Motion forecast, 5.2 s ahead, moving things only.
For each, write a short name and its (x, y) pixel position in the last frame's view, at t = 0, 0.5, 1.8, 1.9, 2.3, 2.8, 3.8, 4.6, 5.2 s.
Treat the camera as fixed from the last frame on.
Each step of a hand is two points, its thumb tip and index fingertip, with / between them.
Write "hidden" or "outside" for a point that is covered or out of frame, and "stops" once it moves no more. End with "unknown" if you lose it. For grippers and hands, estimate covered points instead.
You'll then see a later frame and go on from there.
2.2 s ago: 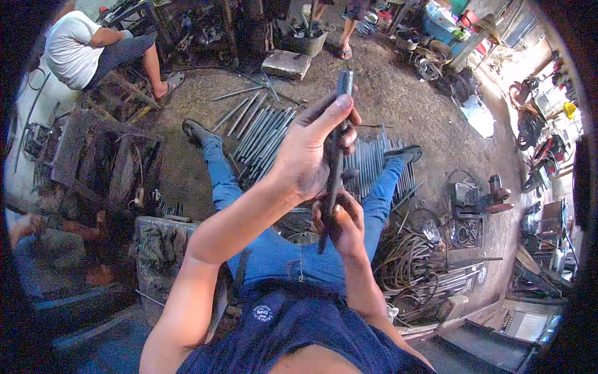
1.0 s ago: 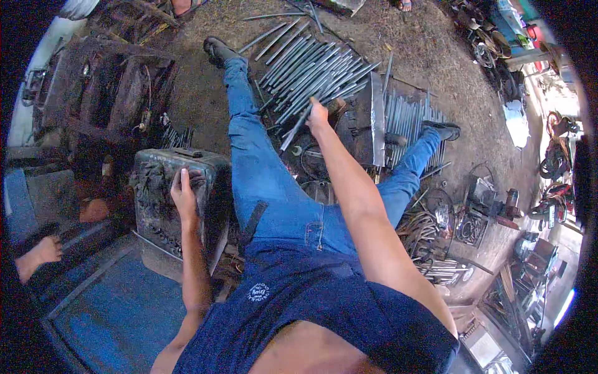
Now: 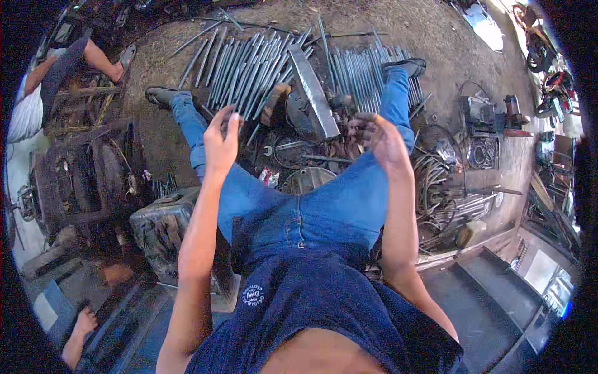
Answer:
steel rod: (324, 40) (324, 40) (315, 34) (310, 38) (300, 43) (293, 28) hidden hidden hidden
left hand: (235, 115)/(233, 107) (324, 67)/(319, 57) (338, 86)/(332, 80) (338, 87)/(333, 82) (336, 86)/(330, 80) (336, 84)/(329, 82) (341, 82)/(337, 73) (332, 80)/(325, 77) (336, 80)/(334, 75)
right hand: (376, 116)/(358, 116) (376, 74)/(369, 77) (320, 52)/(327, 52) (317, 54)/(325, 52) (310, 62)/(317, 58) (291, 31)/(291, 37) (217, 58)/(230, 64) (387, 78)/(383, 82) (362, 93)/(363, 96)

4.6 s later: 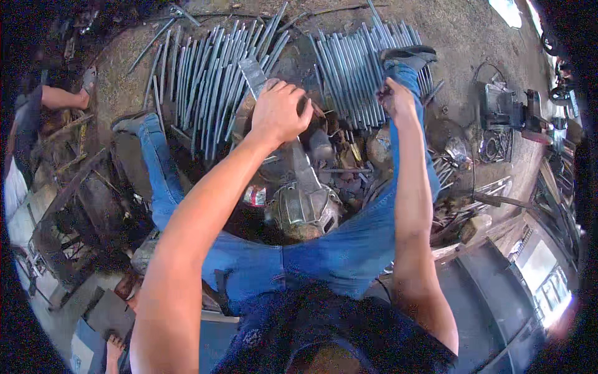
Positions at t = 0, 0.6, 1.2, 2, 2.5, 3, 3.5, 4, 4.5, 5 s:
steel rod: hidden hidden hidden hidden (331, 78) (317, 76) (336, 46) (358, 98) (249, 288) (220, 349)
left hand: (309, 102)/(300, 95) (316, 101)/(312, 92) (305, 103)/(300, 95) (305, 103)/(300, 96) (306, 103)/(301, 96) (305, 104)/(299, 97) (305, 103)/(300, 97) (282, 79)/(282, 71) (189, 325)/(228, 296) outside
right hand: (389, 78)/(383, 83) (357, 86)/(359, 88) (339, 98)/(343, 95) (357, 73)/(365, 79) (330, 90)/(338, 87) (328, 88)/(332, 84) (338, 51)/(338, 62) (367, 95)/(347, 108) (291, 281)/(281, 272) (247, 312)/(243, 291)

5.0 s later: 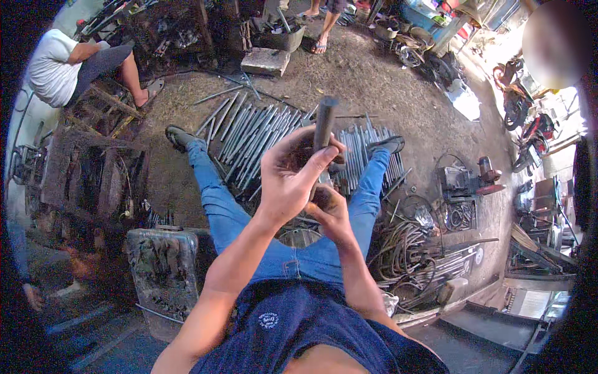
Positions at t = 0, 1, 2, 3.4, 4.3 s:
steel rod: (322, 154) (319, 165) (324, 167) (315, 169) (308, 181)
left hand: (332, 151)/(332, 135) (323, 154)/(332, 138) (328, 168)/(329, 143) (328, 163)/(322, 149) (262, 188)/(264, 175)
right hand: (306, 204)/(305, 192) (324, 217)/(317, 206) (323, 217)/(315, 206) (318, 211)/(312, 207) (348, 193)/(350, 176)

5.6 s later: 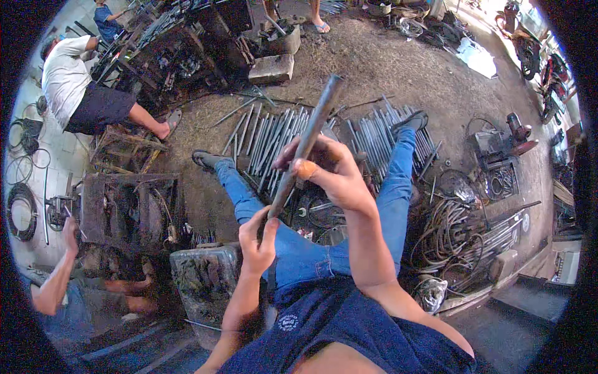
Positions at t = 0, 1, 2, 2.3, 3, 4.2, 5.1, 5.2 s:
steel rod: (301, 154) (303, 162) (305, 168) (304, 166) (301, 169) stops
left hand: (273, 218)/(274, 210) (283, 223)/(289, 217) (285, 229)/(291, 221) (284, 227)/(290, 220) (284, 230)/(290, 223) (285, 229)/(289, 228) (287, 228)/(283, 218) (287, 228)/(282, 218)
right hand: (295, 168)/(285, 144) (316, 166)/(290, 147) (305, 185)/(293, 159) (303, 188)/(291, 156) (299, 191)/(289, 159) (296, 193)/(293, 162) stops

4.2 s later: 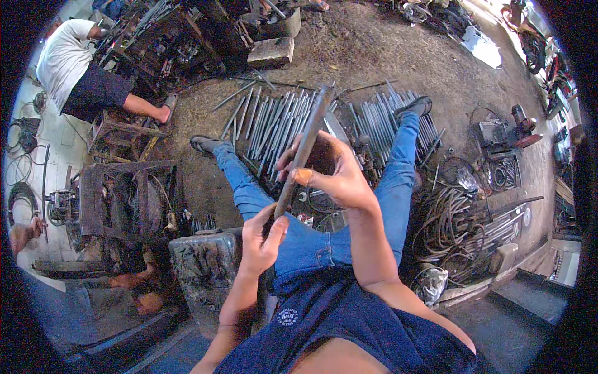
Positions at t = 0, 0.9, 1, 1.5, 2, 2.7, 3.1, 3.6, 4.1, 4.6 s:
steel rod: (302, 155) (299, 155) (299, 155) (296, 154) (292, 156) (241, 184) (229, 187) (222, 180) (221, 156) (295, 131)
hammer with dark wrapped handle: hidden hidden hidden hidden hidden hidden hidden (381, 157) (381, 157) (366, 153)
left hand: (284, 216)/(288, 215) (286, 215)/(281, 204) (286, 215)/(281, 205) (281, 214)/(281, 208) (281, 213)/(283, 213) (240, 229)/(244, 230) (229, 229)/(234, 230) (221, 231)/(224, 233) (215, 223)/(217, 213) (287, 158)/(285, 171)
right hand: (295, 178)/(292, 146) (292, 175)/(293, 147) (292, 175)/(294, 148) (292, 170)/(291, 142) (292, 165)/(288, 146) (395, 89)/(381, 86) (374, 97)/(368, 103) (350, 131)/(352, 134) (344, 128)/(345, 137) (357, 145)/(357, 151)

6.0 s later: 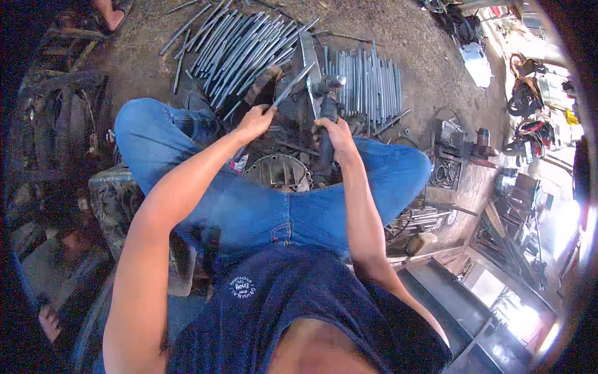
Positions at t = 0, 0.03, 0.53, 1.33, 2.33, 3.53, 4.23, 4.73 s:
hammer with dark wrapped handle: (328, 117) (329, 115) (331, 117) (318, 97) (316, 86) (315, 108) (364, 55) (312, 106)
right hand: (317, 118)/(319, 119) (317, 118)/(319, 119) (335, 103)/(321, 122) (338, 91)/(321, 109) (344, 86)/(325, 102) (334, 103)/(315, 116) (393, 61)/(358, 68) (337, 102)/(318, 119)

